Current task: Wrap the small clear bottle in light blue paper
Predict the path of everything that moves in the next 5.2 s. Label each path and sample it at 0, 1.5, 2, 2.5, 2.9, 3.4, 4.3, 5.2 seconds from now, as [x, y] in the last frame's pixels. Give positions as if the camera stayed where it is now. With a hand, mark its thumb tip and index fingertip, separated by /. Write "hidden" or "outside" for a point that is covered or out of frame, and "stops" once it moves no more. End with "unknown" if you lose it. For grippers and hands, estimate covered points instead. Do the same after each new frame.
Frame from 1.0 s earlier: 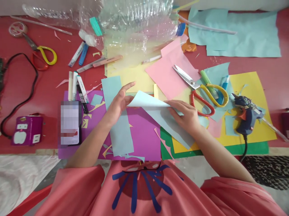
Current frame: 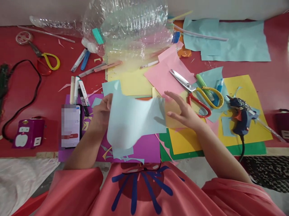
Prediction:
light blue paper strip: [135, 116] [154, 99] [156, 108] [170, 105] [170, 106] [171, 105] [173, 105] [173, 103]
small clear bottle with green cap: [126, 27] [150, 18] [148, 65] [146, 97] [143, 97] [145, 98] stops
left hand: [114, 97]/[105, 106] [120, 99]/[128, 97] [125, 103]/[133, 98] [132, 102]/[133, 84] [141, 112]/[141, 89] [143, 115]/[144, 91] unknown
right hand: [165, 113]/[164, 93] [151, 45]/[160, 11] unknown

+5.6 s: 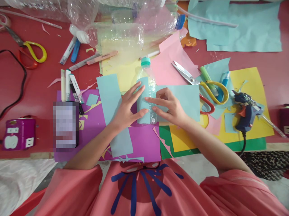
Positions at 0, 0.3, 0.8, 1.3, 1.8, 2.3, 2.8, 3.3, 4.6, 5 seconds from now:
light blue paper strip: [177, 100] [178, 99] [177, 99] [178, 99] [178, 101] [175, 100] [173, 101] [172, 104] [170, 101] [157, 94]
small clear bottle with green cap: [146, 93] [147, 93] [146, 93] [146, 92] [146, 92] [145, 91] [143, 91] [142, 93] [140, 95] [137, 93]
left hand: [148, 113]/[147, 87] [149, 112]/[149, 90] [149, 112]/[148, 89] [149, 112]/[147, 87] [148, 112]/[145, 87] [141, 105]/[143, 89] [141, 102]/[141, 93] [139, 100]/[141, 92] [142, 103]/[140, 96] [139, 101]/[138, 95]
right hand: [153, 108]/[143, 101] [158, 106]/[144, 106] [161, 103]/[145, 104] [160, 101]/[144, 94] [151, 101]/[155, 90] [151, 103]/[153, 85] [148, 109]/[152, 88] [148, 110]/[152, 91] [147, 112]/[147, 93] [148, 113]/[139, 98]

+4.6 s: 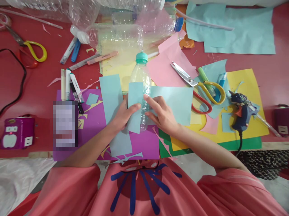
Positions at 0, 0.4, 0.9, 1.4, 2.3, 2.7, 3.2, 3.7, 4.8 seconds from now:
light blue paper strip: [168, 101] [156, 93] [139, 102] [137, 104] [135, 107] [135, 107] [135, 107] [135, 104] [138, 110]
small clear bottle with green cap: [140, 94] [136, 93] [133, 89] [132, 91] [132, 94] [132, 93] [131, 94] [128, 93] [136, 96]
left hand: [141, 102]/[140, 96] [139, 101]/[137, 95] [131, 97]/[138, 92] [126, 98]/[134, 95] [133, 101]/[135, 95] [133, 101]/[133, 93] [131, 99]/[134, 94] [129, 97]/[132, 95] [140, 108]/[135, 95]
right hand: [146, 112]/[146, 93] [147, 112]/[138, 97] [144, 117]/[138, 98] [146, 117]/[138, 100] [145, 120]/[140, 99] [146, 119]/[142, 99] [146, 116]/[143, 104] [156, 110]/[139, 102] [150, 107]/[149, 116]

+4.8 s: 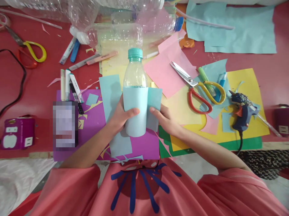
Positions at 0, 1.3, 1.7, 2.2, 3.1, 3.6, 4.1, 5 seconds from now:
light blue paper strip: [138, 110] [138, 109] [136, 106] [134, 105] [132, 102] [130, 102] [133, 106] [131, 104]
small clear bottle with green cap: [135, 96] [137, 95] [134, 94] [132, 93] [129, 91] [128, 92] [132, 94] [130, 91]
dark blue hot glue gun: [243, 110] [243, 110] [243, 110] [243, 110] [255, 97] [179, 88] [174, 92] [174, 93]
left hand: [140, 109]/[135, 95] [137, 103]/[139, 96] [132, 100]/[138, 98] [132, 98]/[137, 97] [128, 95]/[132, 94] [129, 93]/[132, 95] [133, 98]/[136, 96] [129, 97]/[133, 96]
right hand: [150, 107]/[149, 116] [147, 111]/[141, 97] [152, 101]/[148, 95] [243, 115]/[259, 120] [251, 101]/[229, 103] [177, 94]/[174, 97] [167, 100]/[170, 104] [166, 101]/[170, 105]

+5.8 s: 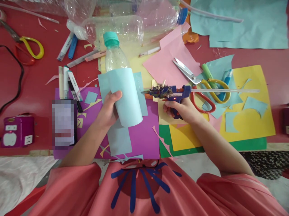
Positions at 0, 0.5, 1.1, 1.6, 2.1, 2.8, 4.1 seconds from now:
light blue paper strip: [126, 97] [120, 92] [114, 87] [110, 85] [119, 92] [128, 102] [127, 101]
small clear bottle with green cap: [122, 83] [115, 78] [107, 74] [103, 73] [115, 78] [126, 86] [125, 84]
dark blue hot glue gun: [172, 95] [169, 98] [167, 101] [167, 101] [170, 98] [177, 94] [240, 87]
left hand: [121, 89]/[127, 89] [116, 85]/[120, 85] [108, 81]/[111, 80] [104, 78]/[109, 77] [114, 85]/[120, 82] [125, 95]/[131, 92] [125, 95]/[129, 90]
right hand: [163, 103]/[167, 111] [162, 106]/[166, 112] [160, 109]/[165, 113] [159, 109]/[166, 113] [162, 107]/[168, 111] [167, 101]/[172, 106] [236, 94]/[228, 91]

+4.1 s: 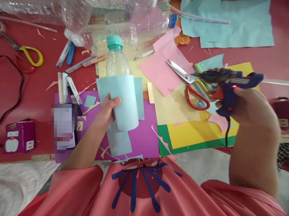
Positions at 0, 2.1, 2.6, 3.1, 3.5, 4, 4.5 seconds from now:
light blue paper strip: [125, 103] [126, 103] [125, 103] [127, 103] [130, 103] [132, 106] [129, 102]
small clear bottle with green cap: [121, 87] [123, 87] [123, 87] [124, 88] [127, 90] [130, 93] [126, 91]
dark blue hot glue gun: [227, 84] [237, 99] stops
left hand: [122, 97]/[126, 92] [122, 98]/[129, 93] [121, 97]/[128, 93] [121, 97]/[129, 95] [124, 98]/[134, 95] [125, 99]/[136, 98] [122, 94]/[137, 95]

